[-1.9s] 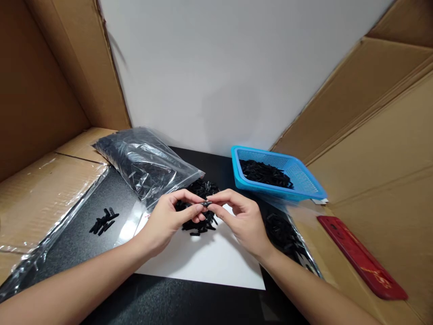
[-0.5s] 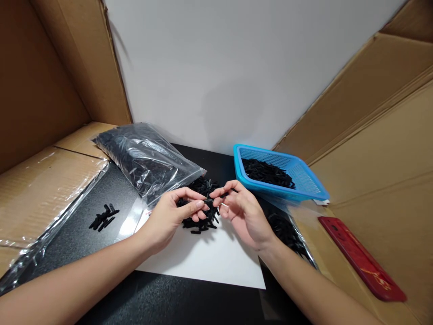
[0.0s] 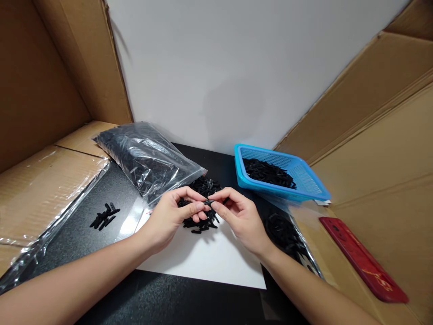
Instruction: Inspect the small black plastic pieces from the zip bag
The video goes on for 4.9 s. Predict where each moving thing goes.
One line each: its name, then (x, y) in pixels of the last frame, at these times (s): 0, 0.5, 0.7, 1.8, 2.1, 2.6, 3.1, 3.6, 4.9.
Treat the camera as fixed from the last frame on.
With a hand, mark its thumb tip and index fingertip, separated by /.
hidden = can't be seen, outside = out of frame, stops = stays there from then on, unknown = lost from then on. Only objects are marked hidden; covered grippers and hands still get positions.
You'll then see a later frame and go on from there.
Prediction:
clear zip bag of black pieces: (147, 161) (147, 161) (147, 161) (147, 161) (147, 161) (147, 161) (147, 161) (147, 161) (142, 151)
left hand: (209, 204)/(204, 203) (203, 205)/(205, 195) (206, 201)/(205, 196) (207, 208)/(211, 187) (213, 217)/(219, 193) (219, 225)/(224, 219) (220, 216)/(215, 220) (224, 209)/(233, 206) (178, 183)/(192, 170)
right hand: (212, 203)/(209, 200) (214, 200)/(210, 199) (214, 200)/(211, 199) (214, 205)/(202, 201) (223, 214)/(214, 209) (230, 210)/(224, 208) (231, 213)/(225, 212) (240, 209)/(232, 208) (208, 177)/(202, 175)

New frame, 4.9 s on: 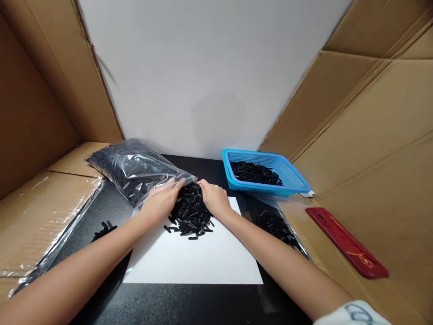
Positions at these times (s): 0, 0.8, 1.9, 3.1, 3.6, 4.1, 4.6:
pile of black plastic pieces: (189, 212) (183, 217) (176, 202) stops
left hand: (173, 195)/(185, 181) (170, 190)/(179, 186) (219, 212)/(217, 211) (213, 207)/(209, 216) (219, 217)/(221, 217) (216, 214)/(217, 209) (213, 210)/(209, 201)
right hand: (201, 185)/(195, 184) (182, 191)/(175, 188) (224, 212)/(220, 212) (218, 216)/(218, 216) (223, 219)/(218, 215) (225, 207)/(223, 209) (228, 201)/(230, 206)

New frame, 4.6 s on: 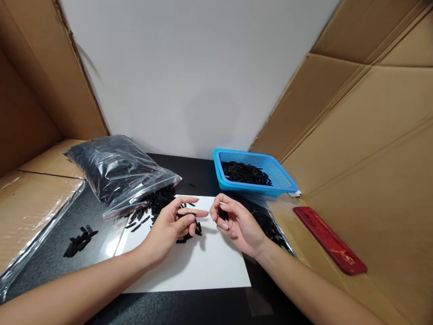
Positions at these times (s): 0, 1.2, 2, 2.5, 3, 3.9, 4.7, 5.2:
left hand: (201, 213)/(198, 203) (200, 212)/(203, 207) (196, 204)/(198, 216) (198, 209)/(200, 214) (202, 217)/(201, 207) (204, 224)/(201, 193) (202, 225)/(198, 190) (202, 225)/(197, 190)
right hand: (217, 204)/(218, 208) (217, 207)/(218, 216) (206, 214)/(199, 210) (210, 211)/(209, 209) (201, 216)/(200, 219) (215, 199)/(218, 212) (205, 213)/(201, 215) (212, 205)/(216, 217)

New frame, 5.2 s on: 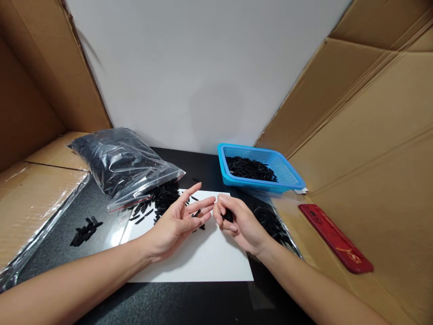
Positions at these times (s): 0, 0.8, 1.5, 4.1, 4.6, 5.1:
left hand: (205, 218)/(200, 184) (199, 236)/(202, 181) (206, 232)/(201, 181) unknown
right hand: (216, 199)/(220, 211) (214, 200)/(218, 215) (201, 212)/(197, 215) unknown

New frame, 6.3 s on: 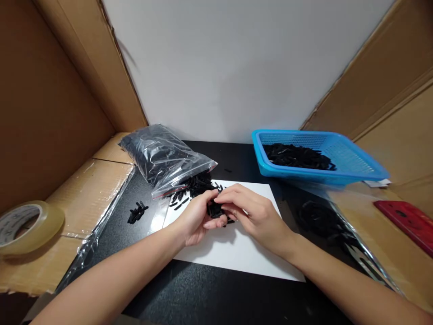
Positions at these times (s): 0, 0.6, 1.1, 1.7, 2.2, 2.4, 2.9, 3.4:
handful of black plastic pieces: (214, 209) (215, 209) (213, 205) (212, 189) (217, 187) (217, 186) (217, 183) (217, 180)
left hand: (217, 190)/(227, 203) (224, 190)/(233, 205) (221, 191)/(229, 197) (226, 175)/(229, 179) (230, 168)/(231, 180) (235, 169)/(229, 182) (229, 172)/(236, 174) (238, 178)/(233, 170)
right hand: (227, 203)/(212, 205) (231, 200)/(223, 207) (231, 195)/(225, 196) (234, 175)/(230, 177) (239, 170)/(235, 175) (240, 174)/(235, 173) (242, 171)/(239, 172) (238, 171)/(235, 175)

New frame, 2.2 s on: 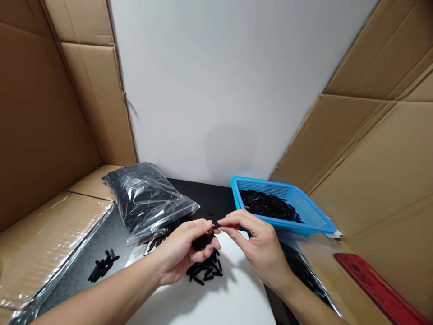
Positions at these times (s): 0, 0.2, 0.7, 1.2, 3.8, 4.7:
handful of black plastic pieces: (202, 240) (202, 240) (202, 236) (203, 233) (202, 230) (206, 237)
left hand: (215, 221)/(216, 233) (219, 223)/(214, 235) (213, 226)/(220, 228) (222, 233)/(218, 223) (216, 230)/(216, 226) (225, 238)/(217, 236)
right hand: (223, 224)/(219, 229) (224, 228)/(219, 226) (226, 225)/(222, 225) (221, 226)/(219, 228) (239, 234)/(229, 227) (223, 234)/(222, 246)

